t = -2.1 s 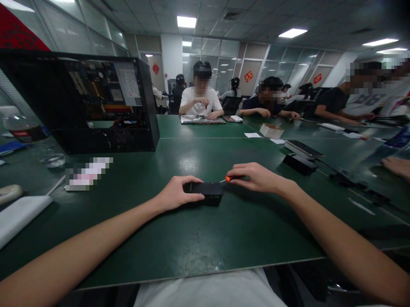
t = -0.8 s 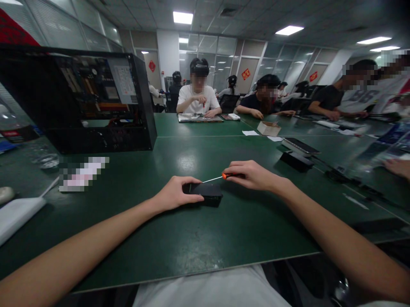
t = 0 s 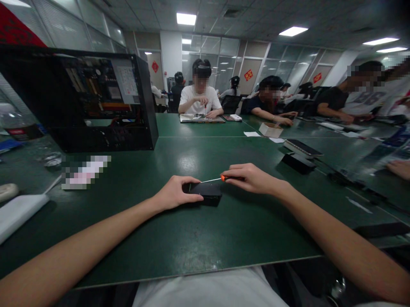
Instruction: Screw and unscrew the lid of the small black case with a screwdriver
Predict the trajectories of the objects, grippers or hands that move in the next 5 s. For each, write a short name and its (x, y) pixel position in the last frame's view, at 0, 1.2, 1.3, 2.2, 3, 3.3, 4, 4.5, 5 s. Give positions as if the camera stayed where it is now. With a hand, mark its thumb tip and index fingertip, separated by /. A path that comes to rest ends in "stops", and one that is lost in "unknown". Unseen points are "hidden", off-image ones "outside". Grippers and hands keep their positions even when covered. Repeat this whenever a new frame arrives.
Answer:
orange and black screwdriver: (224, 177) (216, 184) (220, 183) (225, 179) stops
small black case with circuit board: (204, 194) (202, 197) (202, 197) (201, 197) (330, 184) (328, 190) stops
flat black case lid: (205, 188) (203, 190) (204, 190) (187, 181) (204, 186) (208, 192) (211, 186) (213, 190) (337, 169)
left hand: (205, 200)/(203, 187) (205, 201)/(204, 187) (206, 198)/(204, 186) (188, 175)/(184, 180) (206, 191)/(200, 190) (208, 197)/(202, 197) (204, 185)/(202, 190) (204, 185)/(206, 188) (205, 185)/(205, 188)
right hand: (228, 182)/(220, 180) (220, 189)/(213, 187) (223, 188)/(218, 186) (207, 208)/(202, 183) (327, 187)/(336, 179) (253, 173)/(246, 165) (214, 179)/(206, 185) (213, 187)/(203, 186) (335, 170)/(334, 167)

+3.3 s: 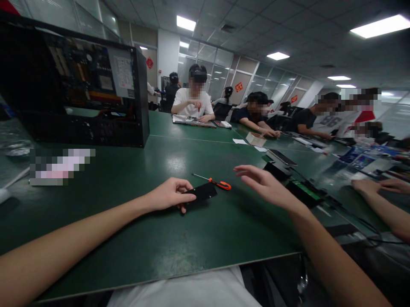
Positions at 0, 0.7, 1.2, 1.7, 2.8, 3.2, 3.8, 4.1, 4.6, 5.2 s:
flat black case lid: (201, 194) (203, 188) (205, 191) (311, 177) (302, 189) (306, 189) stops
small black case with circuit board: (277, 172) (277, 172) (277, 172) (277, 172) (277, 172) (277, 172) (275, 169) (249, 162) (196, 196) (200, 195)
flat black case lid: (279, 168) (279, 168) (279, 168) (279, 168) (279, 168) (279, 168) (275, 163) (249, 156) (196, 190) (200, 190)
left hand: (199, 199)/(192, 198) (195, 186)/(192, 191) (195, 187)/(196, 189) (196, 186)/(195, 189) (196, 191)/(195, 196) (196, 191)/(196, 195) (195, 192)/(195, 197) (194, 187)/(197, 181) (188, 183)/(195, 187) (188, 184)/(196, 185)
right hand: (242, 177)/(235, 170) (206, 181)/(196, 187) (204, 189)/(193, 187) (306, 179)/(305, 176) (300, 186)/(296, 186) (314, 174)/(309, 174) (271, 171)/(273, 166) (246, 165)/(250, 159) (196, 204)/(199, 194) (207, 203)/(207, 192)

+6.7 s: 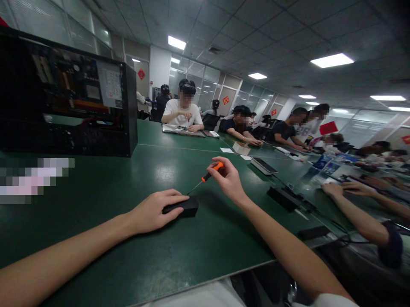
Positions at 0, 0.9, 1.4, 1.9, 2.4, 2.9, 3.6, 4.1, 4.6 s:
orange and black screwdriver: (208, 175) (214, 181) (209, 177) (197, 173) (195, 181) (193, 184) (208, 196) (217, 200) (215, 200)
flat black case lid: (182, 204) (183, 204) (184, 203) (182, 203) (183, 203) (183, 204) (174, 206) (176, 204) (177, 204)
left hand: (182, 209)/(192, 199) (183, 211)/(191, 198) (183, 210)/(190, 197) (182, 212)/(184, 198) (181, 215)/(185, 199) (181, 216)/(185, 199) (172, 217)/(180, 200) (181, 214)/(182, 202) (181, 213)/(183, 201)
right hand: (209, 170)/(212, 161) (220, 176)/(219, 166) (213, 168)/(209, 160) (198, 173)/(188, 167) (196, 179)/(192, 176) (190, 180)/(190, 179) (212, 200)/(204, 200) (218, 204)/(212, 205) (212, 205)/(209, 206)

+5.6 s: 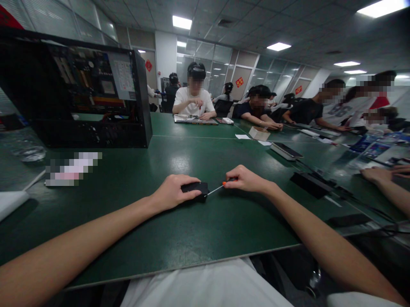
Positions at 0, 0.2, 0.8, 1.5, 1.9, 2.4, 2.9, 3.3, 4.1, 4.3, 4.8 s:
orange and black screwdriver: (225, 184) (221, 185) (218, 187) (217, 183) (213, 185) (219, 179) (216, 178) (212, 178) (212, 177) (211, 179) (207, 178)
flat black case lid: (195, 187) (195, 188) (194, 187) (195, 186) (194, 187) (194, 185) (200, 186) (199, 185) (182, 172) (179, 173) (178, 180)
left hand: (199, 193)/(201, 184) (203, 196)/(201, 185) (201, 195)/(201, 183) (200, 195)/(198, 185) (196, 196)/(197, 182) (194, 194)/(194, 184) (199, 195)/(198, 185) (199, 195)/(198, 184) (183, 165)/(178, 180) (181, 169)/(175, 177) (178, 174)/(175, 177)
right hand: (221, 187)/(230, 188) (217, 189)/(222, 188) (214, 188)/(221, 191) (213, 186)/(218, 188) (211, 189)/(216, 190) (218, 183)/(219, 181) (216, 182)/(214, 182) (217, 182)/(211, 181) (214, 182)/(211, 180) (211, 181)/(209, 179) (199, 196)/(193, 179)

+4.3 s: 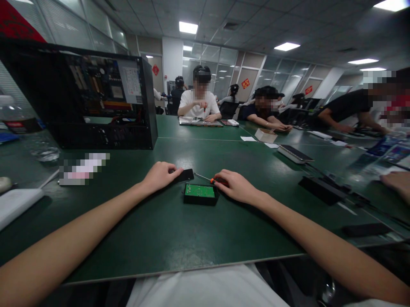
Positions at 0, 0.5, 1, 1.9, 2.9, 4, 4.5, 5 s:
orange and black screwdriver: (214, 182) (209, 180) (209, 180) (209, 180) (209, 180) (209, 180) (210, 190) (206, 169)
small black case with circuit board: (320, 192) (320, 192) (320, 192) (320, 192) (320, 192) hidden (311, 182) (214, 187)
flat black case lid: (322, 187) (322, 187) (322, 187) (322, 187) (322, 187) hidden (312, 177) (214, 181)
small black case with circuit board: (201, 194) (202, 193) (283, 158) (283, 164) stops
flat black case lid: (183, 175) (182, 181) (187, 181) (207, 186) (283, 157) stops
left hand: (185, 171)/(179, 178) (182, 176)/(179, 178) (185, 175)/(181, 178) (201, 190)/(203, 186) (196, 194)/(200, 194) (198, 204)/(205, 205) (202, 193)/(208, 189) (199, 178)/(202, 173)
right hand: (215, 184)/(213, 181) (202, 198)/(196, 181) (280, 158)/(286, 157) (210, 180)/(206, 196) (284, 159)/(285, 159) (284, 161)/(285, 158) (317, 193)/(324, 191) (224, 196)/(226, 190)

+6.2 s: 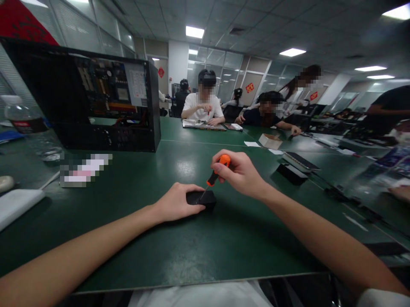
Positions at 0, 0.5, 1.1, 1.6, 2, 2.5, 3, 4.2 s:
orange and black screwdriver: (214, 176) (216, 181) (208, 182) hidden (225, 178) (223, 178) (218, 175) (219, 192)
right hand: (210, 165)/(213, 169) (211, 169)/(213, 171) (208, 171)/(210, 172) (208, 188)/(206, 190) (229, 177)/(222, 178) (228, 175)/(222, 176) (217, 168)/(211, 166) (211, 179)/(205, 182)

